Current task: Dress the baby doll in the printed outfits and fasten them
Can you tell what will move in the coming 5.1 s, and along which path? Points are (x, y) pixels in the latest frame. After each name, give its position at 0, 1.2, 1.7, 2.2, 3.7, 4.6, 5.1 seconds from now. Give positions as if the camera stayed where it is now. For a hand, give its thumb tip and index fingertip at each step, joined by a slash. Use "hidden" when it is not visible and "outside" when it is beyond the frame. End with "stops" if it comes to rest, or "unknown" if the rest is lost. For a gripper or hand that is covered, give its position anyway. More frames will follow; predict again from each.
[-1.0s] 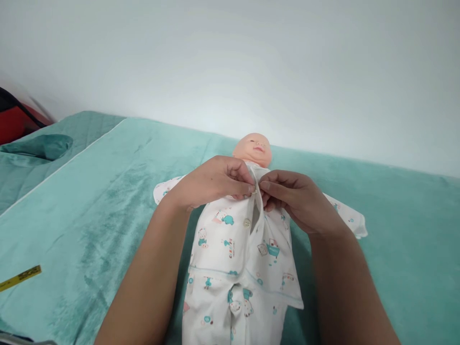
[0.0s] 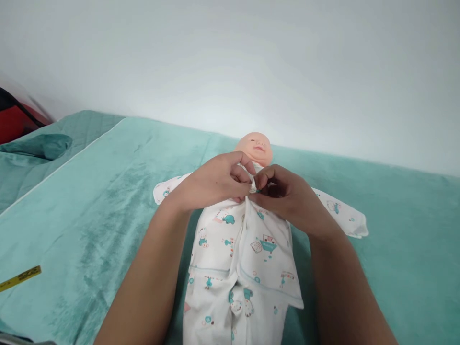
white baby shirt with teal prints: (244, 233) (247, 225) (245, 225) (251, 239) (244, 213) (243, 217) (243, 211)
right hand: (253, 196)/(262, 190) (262, 174)/(262, 189) (261, 174)/(263, 190) (247, 200)/(269, 217) (244, 230)/(252, 242) (242, 244)/(245, 235) (241, 240)/(246, 231)

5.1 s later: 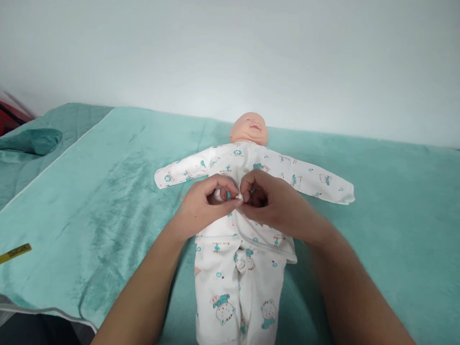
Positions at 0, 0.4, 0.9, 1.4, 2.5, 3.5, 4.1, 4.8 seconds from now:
white baby shirt with teal prints: (243, 182) (242, 182) (242, 182) (243, 180) (242, 179) (242, 193) (244, 193) (245, 197)
left hand: (240, 202)/(235, 197) (234, 202)/(235, 196) (237, 199)/(234, 192) (239, 196)/(241, 193) (230, 194)/(232, 188) (229, 189)/(227, 186) (198, 253)/(204, 247) outside
right hand: (243, 207)/(247, 199) (243, 206)/(247, 200) (241, 201)/(250, 200) (242, 198)/(247, 201) (241, 201)/(246, 201) (249, 193)/(255, 197) (284, 266)/(280, 255) outside

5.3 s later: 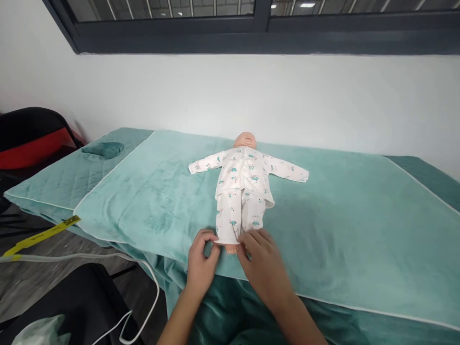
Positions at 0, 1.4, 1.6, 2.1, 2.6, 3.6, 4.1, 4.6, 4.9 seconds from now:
white baby shirt with teal prints: (244, 172) (244, 172) (244, 172) (244, 172) (244, 172) (251, 159) (248, 164) stops
white baby pants with teal prints: (239, 215) (242, 214) (244, 216) (244, 219) (250, 210) stops
left hand: (216, 243)/(218, 243) (252, 250)/(256, 243) (256, 253)/(260, 250) (252, 253)/(258, 251) (240, 244)/(246, 246) (234, 161)/(233, 158) (208, 163)/(206, 157) (196, 164)/(198, 156) (198, 160)/(197, 152)
right hand: (242, 244)/(238, 251) (261, 253)/(259, 255) (268, 262)/(267, 263) (271, 261)/(267, 262) (272, 257)/(272, 266) (268, 167)/(267, 159) (301, 170)/(307, 173) (306, 163)/(308, 163) (307, 161)/(310, 157)

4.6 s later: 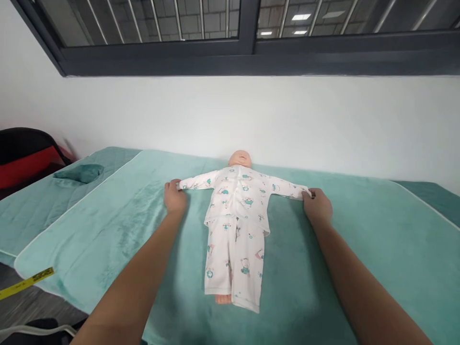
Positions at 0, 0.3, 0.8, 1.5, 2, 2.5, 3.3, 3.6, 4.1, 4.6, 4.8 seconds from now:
left hand: (178, 192)/(181, 182) (179, 189)/(180, 179) (177, 188)/(180, 181) (199, 183)/(199, 178) (192, 193)/(182, 184) (195, 217)/(192, 207) (206, 225)/(209, 225) (208, 230)/(208, 235) (218, 220)/(220, 210) (224, 227)/(230, 226) (226, 231)/(230, 231)
right hand: (304, 192)/(307, 191) (306, 191)/(309, 186) (275, 201)/(283, 185) (267, 201)/(272, 183) (266, 220)/(271, 203) (248, 316)/(252, 284) (262, 234)/(263, 230) (274, 232)/(274, 241) (267, 232)/(264, 222) (271, 238)/(270, 239) (271, 240)/(272, 240)

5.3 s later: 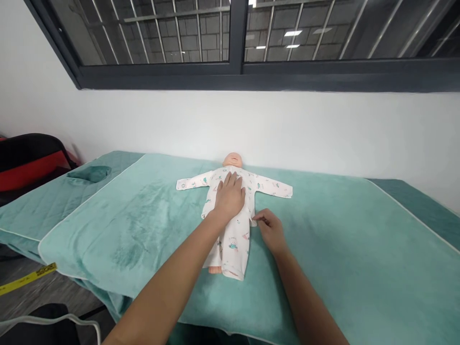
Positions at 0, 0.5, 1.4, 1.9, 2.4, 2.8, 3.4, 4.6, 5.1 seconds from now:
left hand: (243, 190)/(244, 180) (237, 202)/(238, 187) (203, 208)/(208, 217) (209, 200)/(211, 193) (201, 203)/(204, 197) (203, 204)/(206, 203) (204, 200)/(206, 202) outside unknown
right hand: (261, 223)/(255, 223) (253, 218)/(249, 207) (260, 221)/(254, 219) (261, 222)/(254, 220) (260, 220)/(255, 214) (249, 202)/(257, 189) (243, 199)/(250, 189) (265, 202)/(263, 202) (268, 221)/(267, 220)

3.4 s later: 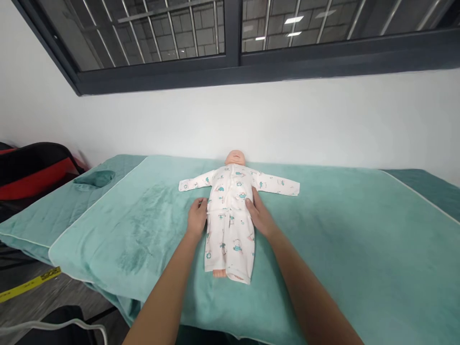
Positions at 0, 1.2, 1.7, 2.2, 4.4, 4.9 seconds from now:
cream garment with pale prints: hidden outside outside outside (334, 220) (332, 217)
left hand: (207, 201)/(209, 202) outside unknown
right hand: (246, 199)/(254, 187) (270, 201)/(268, 201) (273, 222)/(273, 220) (279, 230)/(277, 226) (314, 250)/(304, 237) (315, 250)/(304, 237)

